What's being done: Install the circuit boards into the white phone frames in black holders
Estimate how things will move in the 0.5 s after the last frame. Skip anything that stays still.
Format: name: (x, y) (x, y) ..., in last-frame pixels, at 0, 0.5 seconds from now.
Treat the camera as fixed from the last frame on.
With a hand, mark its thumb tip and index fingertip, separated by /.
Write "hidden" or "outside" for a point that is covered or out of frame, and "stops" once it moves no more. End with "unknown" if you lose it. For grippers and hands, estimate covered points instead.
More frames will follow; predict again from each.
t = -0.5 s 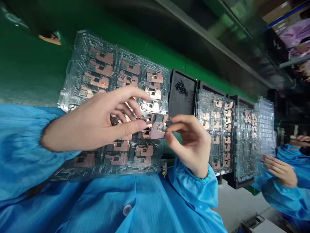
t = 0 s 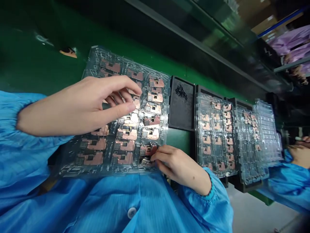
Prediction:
left hand: (133, 105)/(137, 89) (81, 78)/(84, 76)
right hand: (158, 161)/(150, 163) (162, 149)/(155, 145)

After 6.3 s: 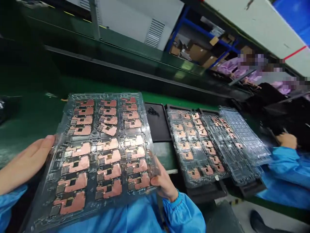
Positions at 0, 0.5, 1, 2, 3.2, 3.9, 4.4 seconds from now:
clear plastic tray of circuit boards: (102, 152) (103, 144) (104, 135) stops
copper-covered circuit board: hidden hidden hidden (109, 120) (106, 131) stops
right hand: (151, 181)/(144, 153) (159, 137)/(159, 138) (146, 110)/(145, 112) (119, 119)/(118, 122) (115, 129)/(115, 132) (114, 127)/(114, 130) (115, 125)/(117, 131)

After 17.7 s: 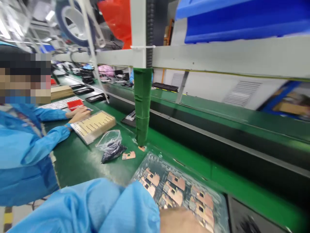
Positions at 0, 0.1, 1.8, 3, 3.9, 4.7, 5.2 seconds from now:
copper-covered circuit board: hidden hidden (159, 209) (157, 207) (161, 199) (158, 208) (160, 204)
left hand: outside outside (163, 211)/(165, 215) (148, 172)/(149, 171) (157, 191)/(161, 179) (156, 203)/(167, 190) (161, 198)/(164, 189)

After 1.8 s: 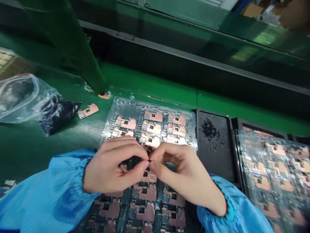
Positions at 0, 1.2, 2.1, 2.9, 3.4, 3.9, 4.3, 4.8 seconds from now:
copper-covered circuit board: (140, 161) (139, 154) (142, 146) (140, 154) (142, 150) (146, 149) (183, 131) (188, 115)
black holder with white phone frame: hidden (109, 53) (109, 53) (109, 53) (109, 53) (109, 53) (109, 53) (121, 56)
left hand: (146, 159)/(148, 163) (122, 122)/(123, 121) (136, 140)/(139, 126) (137, 151)/(147, 134) (141, 146)/(144, 134) (142, 142)/(141, 133) (190, 125)/(168, 123) (142, 83)/(140, 75)
right hand: (150, 165)/(151, 169) (148, 150)/(152, 158) (151, 144)/(147, 147) unknown

